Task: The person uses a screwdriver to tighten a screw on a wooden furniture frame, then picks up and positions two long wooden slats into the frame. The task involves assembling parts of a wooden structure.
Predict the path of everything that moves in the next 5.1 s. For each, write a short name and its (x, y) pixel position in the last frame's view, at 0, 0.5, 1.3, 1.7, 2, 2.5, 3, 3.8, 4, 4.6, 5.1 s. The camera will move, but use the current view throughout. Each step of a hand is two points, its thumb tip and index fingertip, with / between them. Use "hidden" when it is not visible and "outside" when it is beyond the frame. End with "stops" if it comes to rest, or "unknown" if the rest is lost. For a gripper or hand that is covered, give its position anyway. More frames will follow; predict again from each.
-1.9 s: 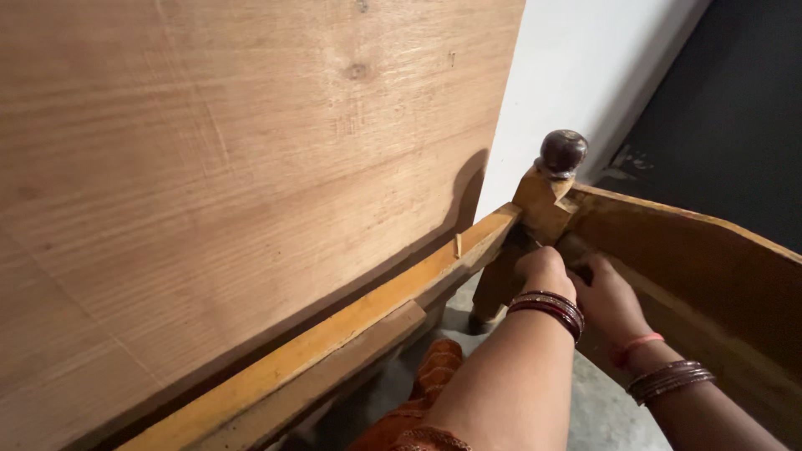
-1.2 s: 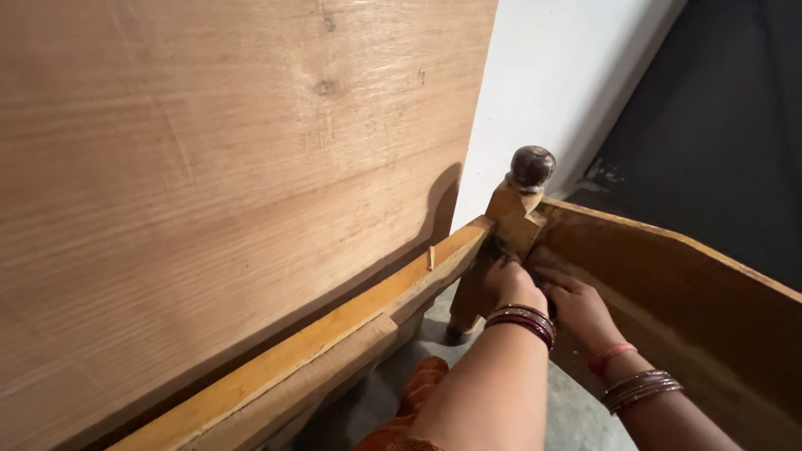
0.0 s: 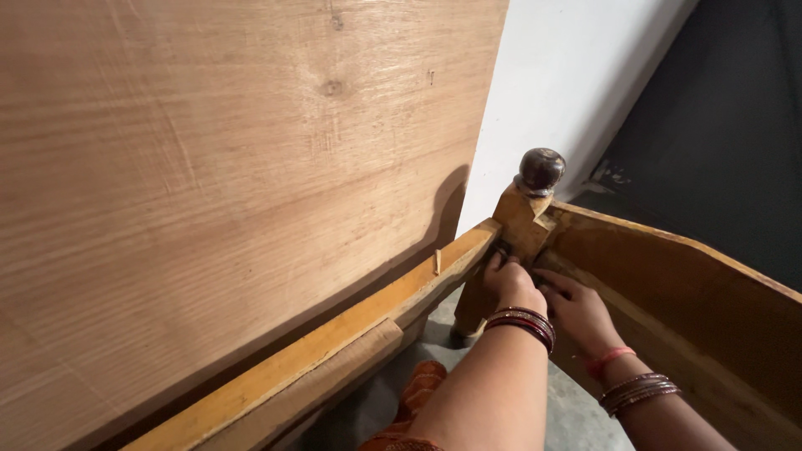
left hand: (507, 260)/(502, 248) (506, 259)/(504, 249) (504, 252)/(506, 247) (504, 252)/(509, 256) (518, 253)/(514, 251) (503, 253)/(510, 250) (511, 251)/(516, 248) (508, 256)/(517, 254) (508, 261)/(517, 259) (514, 267)/(522, 270) (502, 259)/(512, 251)
right hand: (543, 288)/(538, 274) (545, 290)/(539, 278) (527, 299)/(531, 269) (544, 277)/(541, 276) (536, 283)/(544, 268) (543, 282)/(534, 285) (534, 287)/(541, 267) (526, 303)/(525, 273) (542, 282)/(545, 276) (531, 293)/(524, 273) (534, 292)/(520, 277)

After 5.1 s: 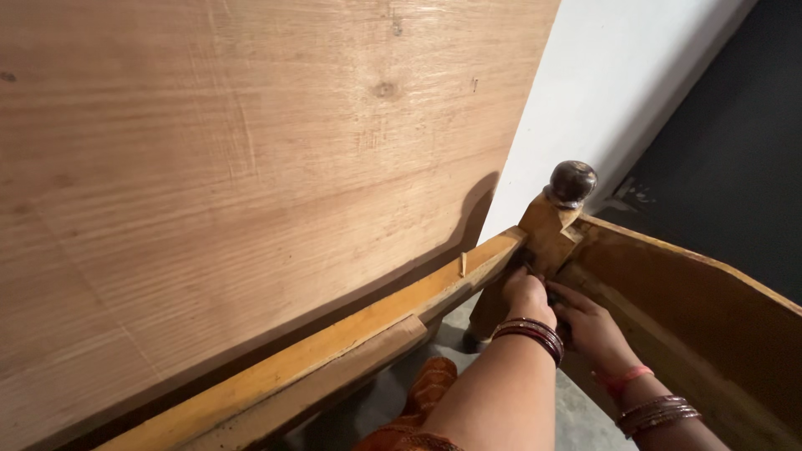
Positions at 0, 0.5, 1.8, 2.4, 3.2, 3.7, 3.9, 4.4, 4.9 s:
right hand: (558, 306)/(544, 289) (561, 299)/(543, 282) (540, 304)/(548, 280) (556, 304)/(553, 288) stops

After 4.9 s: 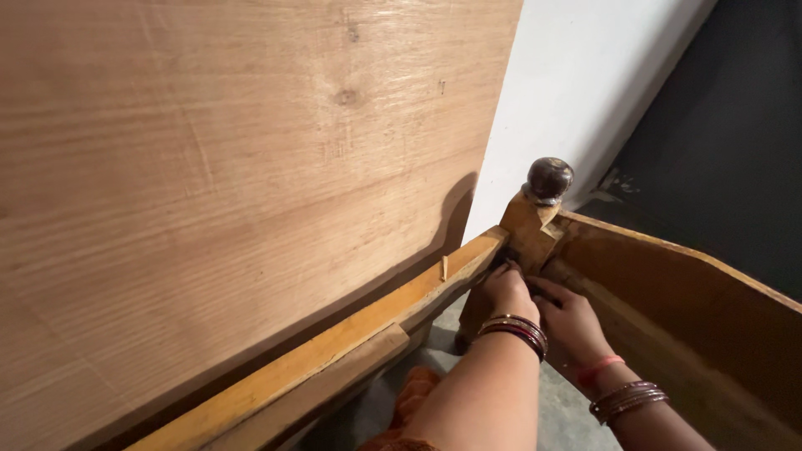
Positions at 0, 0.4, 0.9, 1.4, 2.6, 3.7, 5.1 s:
screwdriver with dark green handle: (533, 288) (533, 290) (545, 285) (541, 289) (548, 296) (540, 305) (544, 296)
right hand: (534, 298)/(526, 282) (526, 299)/(522, 278) (544, 289)/(537, 281) (536, 296)/(537, 283) (544, 302)/(544, 284) (543, 290)/(531, 298) (551, 283)/(543, 297)

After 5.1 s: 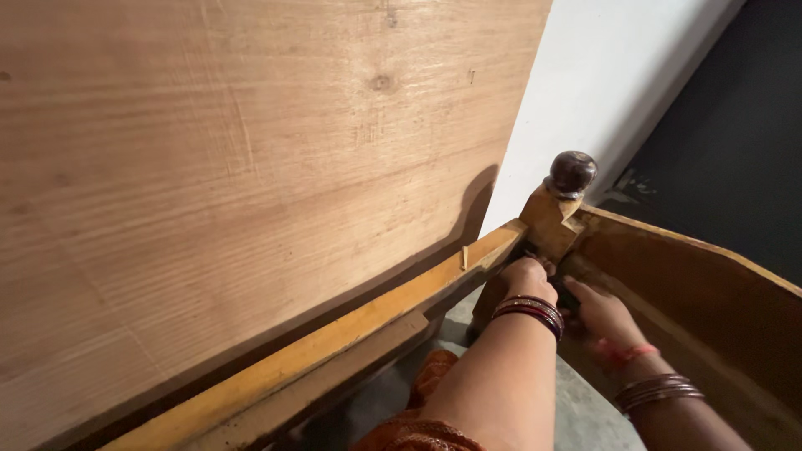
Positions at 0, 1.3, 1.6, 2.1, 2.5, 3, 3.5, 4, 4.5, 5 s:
screwdriver with dark green handle: (561, 292) (543, 289) (543, 278) stops
left hand: (529, 263)/(534, 258) (518, 267)/(523, 264) (519, 268)/(525, 267) (529, 273)/(535, 276) (533, 273)/(531, 262) (528, 265)/(536, 260) (530, 272)/(532, 264) (531, 275)/(530, 263) (536, 274)/(535, 260) (525, 272)/(529, 266)
right hand: (570, 280)/(561, 294) (537, 292)/(540, 281) (534, 281)/(540, 268) (536, 287)/(549, 271) (555, 286)/(545, 277) (552, 292)/(545, 275) (544, 289)/(545, 270) (551, 291)/(551, 271) (548, 291)/(546, 271) (550, 290)/(547, 276)

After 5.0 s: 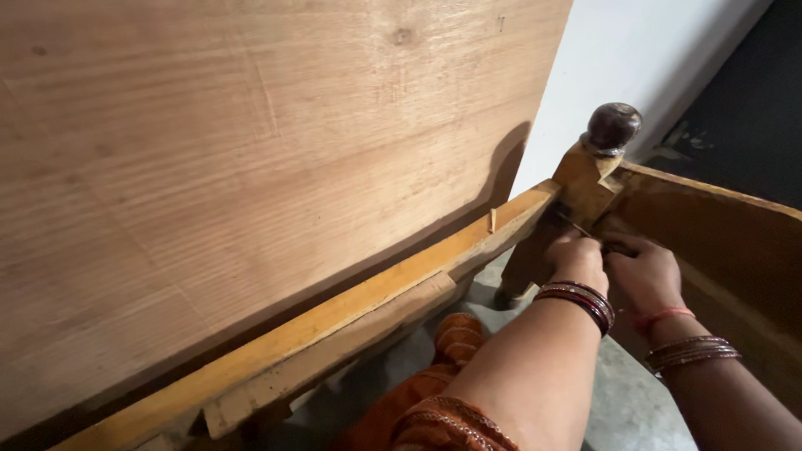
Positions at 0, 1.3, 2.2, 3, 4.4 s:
left hand: (582, 233)/(586, 227) (599, 227)/(592, 226) unknown
right hand: (613, 253)/(609, 238) (623, 243)/(622, 238) (601, 252)/(614, 261) (619, 240)/(614, 273) (625, 234)/(607, 257)

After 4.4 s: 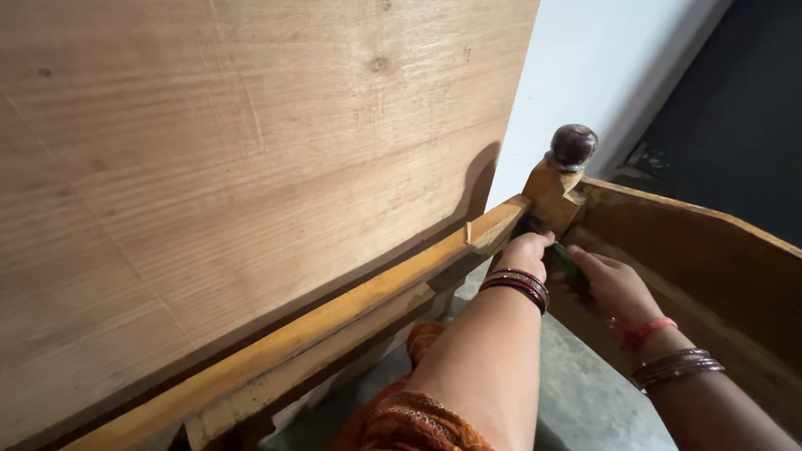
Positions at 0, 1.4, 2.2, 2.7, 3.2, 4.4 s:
right hand: (579, 250)/(564, 272) (582, 270)/(569, 262) (575, 271)/(574, 247) (580, 268)/(576, 239) (574, 261)/(577, 237) (573, 263)/(563, 232)

